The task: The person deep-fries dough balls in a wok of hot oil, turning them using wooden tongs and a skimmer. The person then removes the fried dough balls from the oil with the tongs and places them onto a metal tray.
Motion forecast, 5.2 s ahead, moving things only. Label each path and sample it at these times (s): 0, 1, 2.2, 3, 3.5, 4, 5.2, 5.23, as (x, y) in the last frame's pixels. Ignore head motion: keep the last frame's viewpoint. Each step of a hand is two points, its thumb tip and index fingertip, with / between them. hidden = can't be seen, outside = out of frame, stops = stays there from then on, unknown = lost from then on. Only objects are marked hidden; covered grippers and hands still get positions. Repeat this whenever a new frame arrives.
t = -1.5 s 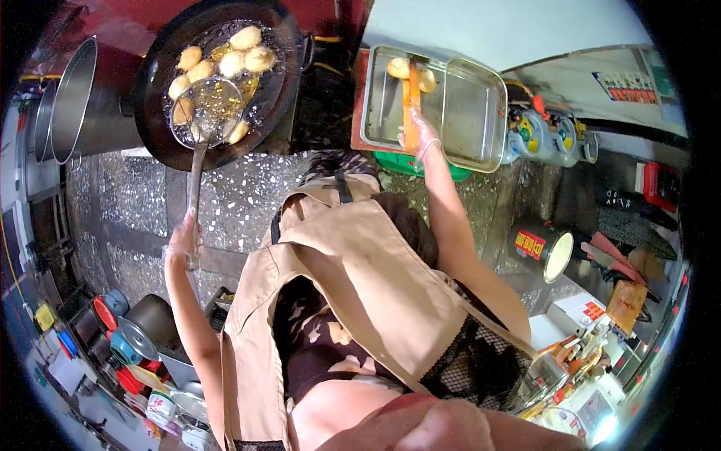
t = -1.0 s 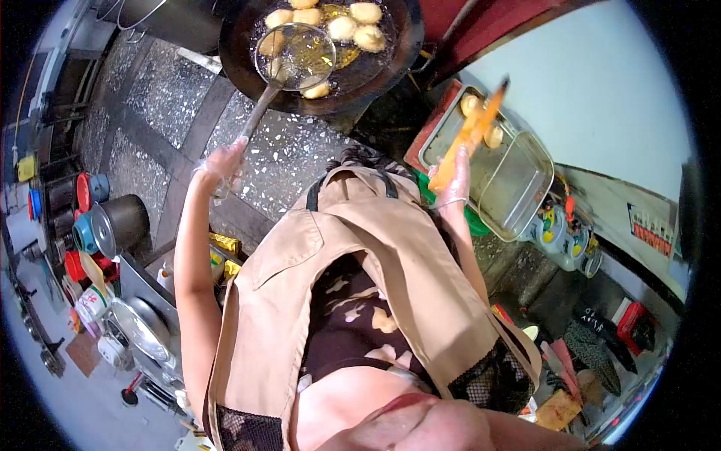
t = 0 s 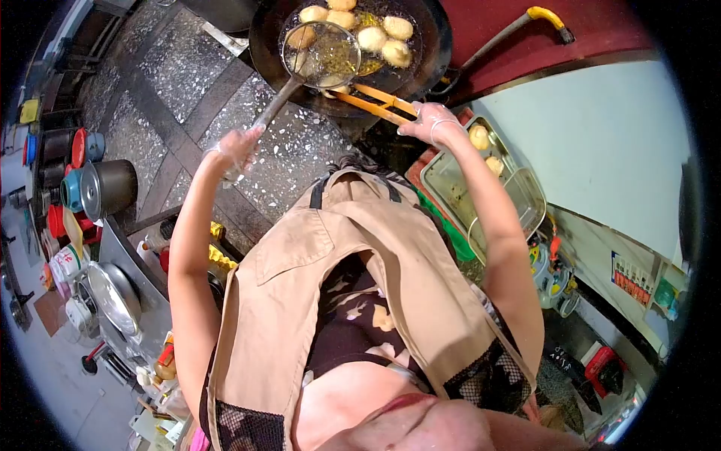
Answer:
metal wire skimmer: (297, 79) (267, 62) (258, 65) (258, 67) (259, 67) (258, 68) (282, 73) (284, 73)
wooden tongs: (377, 105) (353, 101) (358, 103) (379, 94) (359, 98) (356, 98) (362, 101) (362, 101)
fried dough ball: (335, 86) (326, 85) (329, 88) (357, 85) (332, 86) stops
left hand: (263, 131)/(251, 153) (273, 138)/(267, 152) (277, 147)/(269, 159) (278, 149)/(273, 164) (274, 152)/(267, 163) (274, 153)/(266, 163) (255, 153)/(242, 169) (256, 153)/(243, 169)
right hand: (404, 130)/(417, 116) (373, 127)/(389, 113) (375, 134)/(394, 119) (406, 122)/(419, 109) (383, 125)/(397, 112) (383, 128)/(394, 112) (388, 127)/(398, 105) (388, 128)/(398, 105)

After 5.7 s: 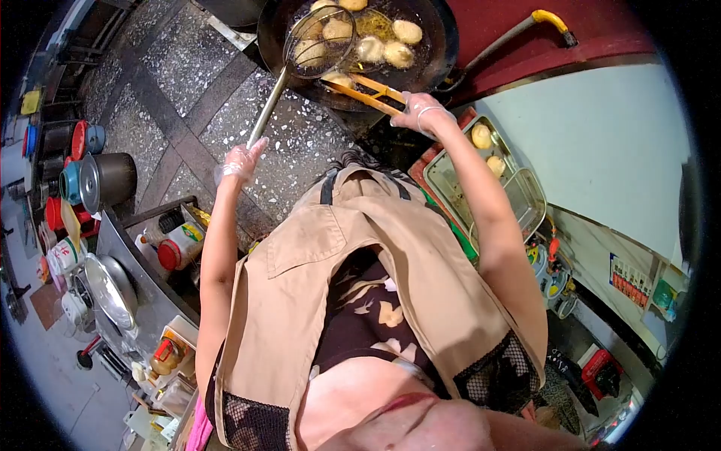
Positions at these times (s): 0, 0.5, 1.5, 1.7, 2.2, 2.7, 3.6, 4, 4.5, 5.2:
fried dough ball: (337, 82) (337, 82) (339, 80) (338, 79) (338, 79) (339, 80) (339, 80) (339, 80) (339, 80) (351, 86)

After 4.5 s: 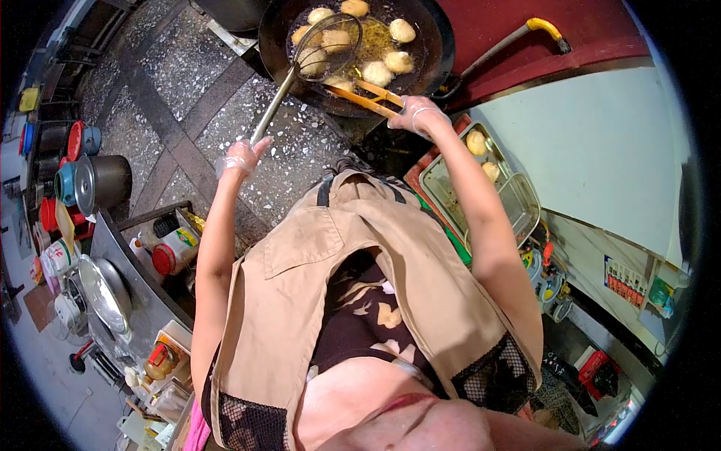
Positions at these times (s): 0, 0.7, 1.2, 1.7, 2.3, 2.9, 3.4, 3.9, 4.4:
metal wire skimmer: (300, 64) (299, 75) (297, 79) (293, 81) (298, 71) (287, 84) (279, 76) (284, 72) (288, 72)
wooden tongs: (371, 98) (379, 102) (388, 104) (390, 104) (382, 99) (379, 103) stops
fried dough ball: (339, 86) (351, 91) (355, 92) (357, 91) (342, 91) stops
left hand: (269, 140)/(248, 152) (269, 151)/(248, 163) (269, 158)/(250, 176) (268, 163)/(251, 180) (271, 147)/(253, 163) (264, 163)/(253, 182) (258, 157)/(244, 170) (263, 148)/(260, 168) (266, 148)/(262, 167)
right hand: (394, 124)/(404, 109) (404, 129)/(416, 113) (414, 132)/(425, 117) (413, 129)/(425, 117) (415, 125)/(420, 99) (398, 134)/(412, 120) (400, 134)/(412, 117) (394, 135)/(410, 125) (394, 136)/(411, 125)

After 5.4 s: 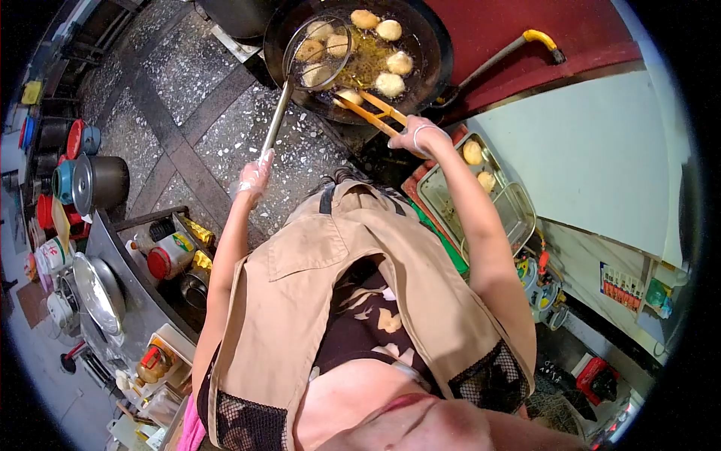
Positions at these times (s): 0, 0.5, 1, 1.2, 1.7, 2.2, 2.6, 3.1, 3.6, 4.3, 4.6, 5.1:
wooden tongs: (375, 113) (374, 111) (375, 111) (375, 111) (374, 110) (375, 111) (373, 110) (365, 105) stops
fried dough ball: (348, 99) (347, 98) (348, 98) (348, 98) (347, 98) (347, 97) (345, 96) (337, 90) stops

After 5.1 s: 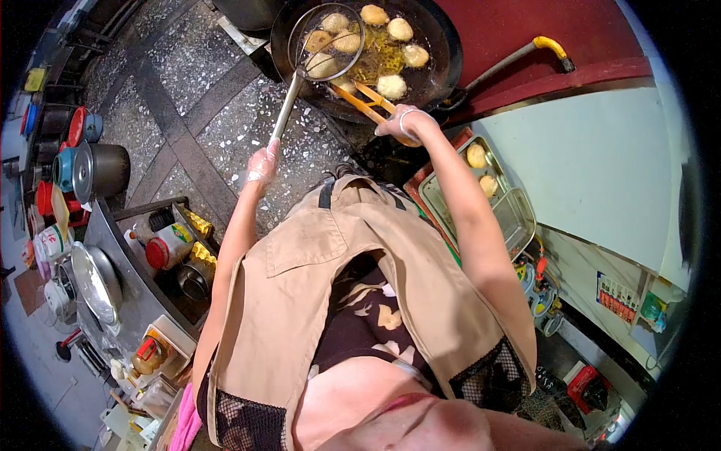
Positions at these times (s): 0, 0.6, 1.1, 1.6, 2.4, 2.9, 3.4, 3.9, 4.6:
metal wire skimmer: (304, 69) (307, 68) (306, 70) (309, 69) (310, 70) (310, 71) (311, 71) (311, 71) (319, 73)
wooden tongs: (371, 104) (369, 104) (371, 106) (418, 84) (417, 81) (408, 104) (393, 117) (394, 118) (421, 128)
fried dough ball: (415, 55) (415, 55) (415, 55) (415, 55) (386, 46) (375, 58) (371, 67) (374, 67) (418, 70)
right hand: (380, 133)/(400, 124) (379, 135)/(400, 122) (379, 135)/(400, 125) (429, 116)/(453, 93) (419, 89)/(422, 99) (422, 117)/(416, 124) (409, 141)/(401, 146) (408, 143)/(401, 146) (430, 161)/(418, 158)

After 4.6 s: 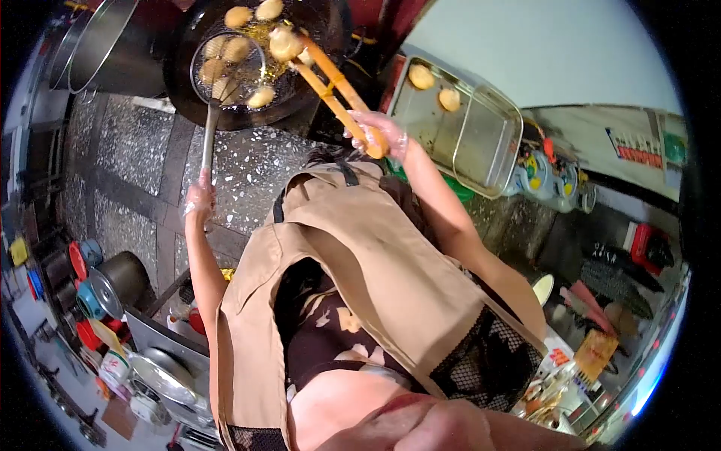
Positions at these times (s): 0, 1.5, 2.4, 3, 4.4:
wooden tongs: (332, 90) (436, 104) (437, 102) (461, 121) (441, 138)
fried dough ball: (285, 44) (421, 102) stops
right hand: (358, 116)/(349, 119) (441, 127)/(429, 128) (444, 121)/(437, 126) (459, 138)/(448, 137) (438, 152)/(430, 153)

